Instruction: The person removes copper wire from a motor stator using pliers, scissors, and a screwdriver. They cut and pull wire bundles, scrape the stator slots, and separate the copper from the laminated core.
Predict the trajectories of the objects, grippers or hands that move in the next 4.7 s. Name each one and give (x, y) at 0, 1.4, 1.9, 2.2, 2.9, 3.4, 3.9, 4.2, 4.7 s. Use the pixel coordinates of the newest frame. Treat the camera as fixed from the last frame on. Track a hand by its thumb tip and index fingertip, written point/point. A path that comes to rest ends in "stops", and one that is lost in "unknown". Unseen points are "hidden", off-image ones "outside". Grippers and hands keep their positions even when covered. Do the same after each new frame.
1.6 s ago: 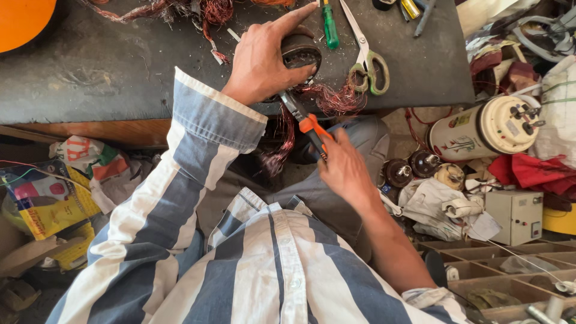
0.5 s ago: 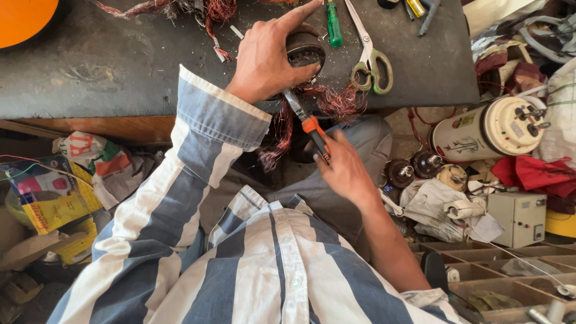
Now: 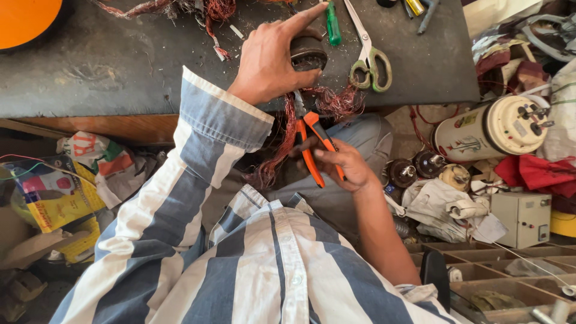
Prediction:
round metal motor stator: (303, 56) (302, 45) (298, 46) (299, 47) (307, 51) (297, 50) (301, 48) (315, 51) (315, 58)
orange-handled pliers: (309, 126) (318, 141) (309, 124) (309, 124) (303, 117) (299, 96) (313, 153) (358, 141) (417, 47)
frayed copper wire bundle: (301, 108) (322, 104) (319, 98) (321, 100) (339, 101) (331, 102) (332, 101) (328, 100) (328, 100)
left hand: (312, 75)/outside (319, 54)/outside (314, 49)/outside (315, 49)/outside (320, 67)/outside (311, 57)/outside (319, 62)/outside (330, 71)/(328, 5) (354, 62)/(332, 11)
right hand: (319, 153)/(305, 147) (329, 182)/(326, 157) (317, 160)/(316, 130) (315, 159)/(317, 128) (313, 150)/(303, 138) (315, 122)/(299, 88) (342, 192)/(323, 170) (379, 182)/(362, 165) (409, 75)/(426, 53)

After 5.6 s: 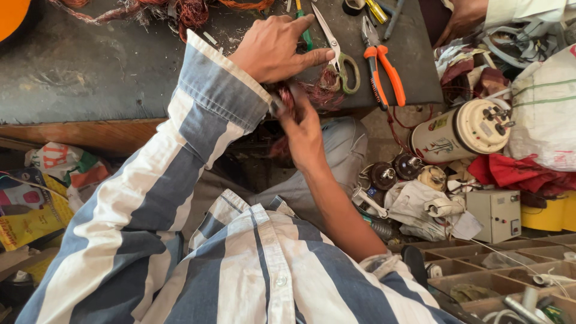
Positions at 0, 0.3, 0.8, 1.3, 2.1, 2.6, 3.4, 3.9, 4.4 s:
round metal motor stator: (282, 81) (280, 67) (276, 66) (275, 63) (269, 63) (277, 66) (290, 75) (290, 84) (287, 90)
orange-handled pliers: (377, 56) (377, 56) (377, 56) (377, 56) (377, 56) (377, 56) (377, 54) (357, 118) (318, 110)
frayed copper wire bundle: (301, 101) (298, 92) (298, 89) (287, 94) (283, 82) (286, 100) (291, 109) (291, 109) (287, 120)
left hand: (329, 57)/(308, 14) (303, 23)/outside (291, 40)/(298, 13) (297, 30)/(276, 15) (295, 32)/(268, 19) (309, 49)/(283, 34) (323, 58)/(291, 46) (327, 64)/(293, 53) (326, 69)/(298, 57)
right hand: (280, 112)/(286, 82) (276, 89)/(276, 63) (306, 82)/(288, 60) (293, 101)/(297, 84) (287, 85)/(292, 80) (296, 91)/(298, 91) (373, 87)/(390, 62) (384, 147)/(376, 122) (346, 132)/(333, 108)

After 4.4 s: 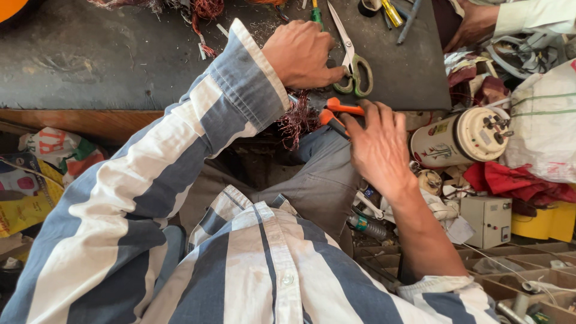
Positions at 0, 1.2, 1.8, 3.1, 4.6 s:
round metal motor stator: (299, 88) (283, 60) (289, 61) (286, 57) (295, 62)
orange-handled pliers: (330, 112) (303, 123) (313, 110) (304, 100) (371, 46)
frayed copper wire bundle: (297, 119) (280, 99) (282, 107) (275, 95) (300, 99)
left hand: (340, 70)/(311, 56) (305, 43)/(298, 28) (310, 58)/(309, 36) (305, 52)/(307, 35) (318, 48)/(297, 36)
right hand: (357, 135)/(345, 110) (309, 155)/(300, 148) (323, 146)/(325, 117) (316, 140)/(304, 125) outside

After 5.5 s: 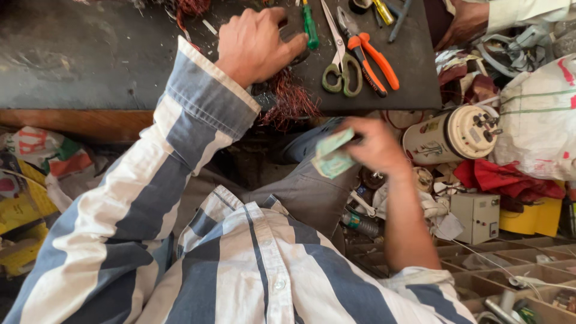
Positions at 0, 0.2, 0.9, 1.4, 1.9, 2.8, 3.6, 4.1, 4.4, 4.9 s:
round metal motor stator: (281, 63) (283, 64) (285, 66) (284, 66) (286, 63) (284, 60) (302, 82) (286, 66) stops
frayed copper wire bundle: (288, 99) (288, 99) (288, 99) (288, 99) (288, 99) (286, 80) (316, 104) (308, 96) (291, 89) (298, 95)
folded green banknote: (333, 154) (293, 151) (338, 150) (316, 126) stops
wooden drawer with dark front: hidden hidden (297, 152) (297, 152) (298, 136) stops
left hand: (301, 38)/(279, 18) (305, 37)/(282, 15) (303, 45)/(284, 39) (302, 41)/(283, 24) (322, 36)/(273, 43) (320, 30)/(278, 29) (347, 59)/(302, 42) (328, 41)/(281, 26) (323, 35)/(276, 32) (325, 36)/(282, 27)
right hand: (343, 148)/(333, 135) (301, 149)/(302, 134) (349, 152)/(332, 141) (321, 156)/(326, 135) (303, 120)/(322, 83) (285, 74)/(286, 51) (329, 101)/(325, 80) (314, 102)/(301, 72) (285, 94)/(284, 69) (319, 137)/(328, 91)

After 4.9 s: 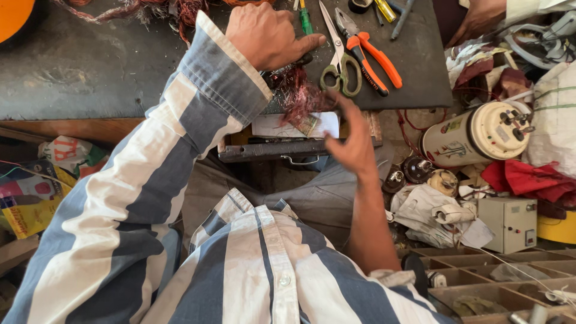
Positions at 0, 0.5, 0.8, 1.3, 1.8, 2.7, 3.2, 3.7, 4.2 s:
round metal motor stator: (284, 68) (284, 65) (279, 66) (274, 56) (270, 52) (271, 60) (274, 65) (261, 64) (231, 64)
frayed copper wire bundle: (299, 97) (297, 94) (293, 96) (296, 74) (289, 69) (294, 102) (315, 114) (292, 122) (269, 105)
green-handled scissors: (339, 58) (336, 51) (331, 38) stops
left hand: (321, 38)/(281, 32) (318, 36)/(280, 30) (316, 33)/(276, 30) (308, 22)/(267, 27) (301, 21)/(259, 23) (305, 24)/(266, 16) (306, 38)/(271, 27) (284, 38)/(270, 23) (208, 33)/(224, 20)
right hand: (322, 139)/(329, 92) (301, 120)/(319, 84) (281, 114)/(305, 67) (303, 70)/(305, 54) (288, 70)/(284, 53) (315, 105)/(310, 93) (342, 121)/(333, 107) (318, 129)/(311, 118) (302, 104)/(301, 91)

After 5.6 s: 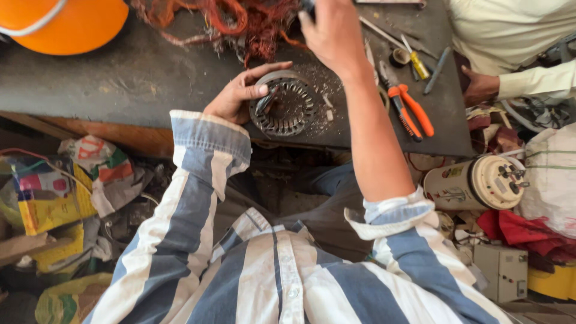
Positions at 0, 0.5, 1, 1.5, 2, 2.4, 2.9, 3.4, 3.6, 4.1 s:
round metal motor stator: (284, 104) (285, 105) (303, 96) (315, 90) stops
frayed copper wire bundle: (270, 18) (270, 18) (270, 18) outside (267, 3) (262, 15) (257, 16) (266, 10) stops
left hand: (266, 92)/(288, 64) (267, 94)/(289, 65) (259, 84)/(289, 62) (294, 46)/(298, 11) (288, 25)/outside (285, 19)/outside (295, 18)/outside outside outside outside
right hand: (309, 22)/(314, 2) (302, 124)/(314, 88) (317, 99)/(325, 72) (335, 93)/(345, 77) (335, 93)/(344, 75) (334, 93)/(344, 75) (335, 93)/(343, 75) (346, 65)/(350, 50) (333, 8)/outside outside

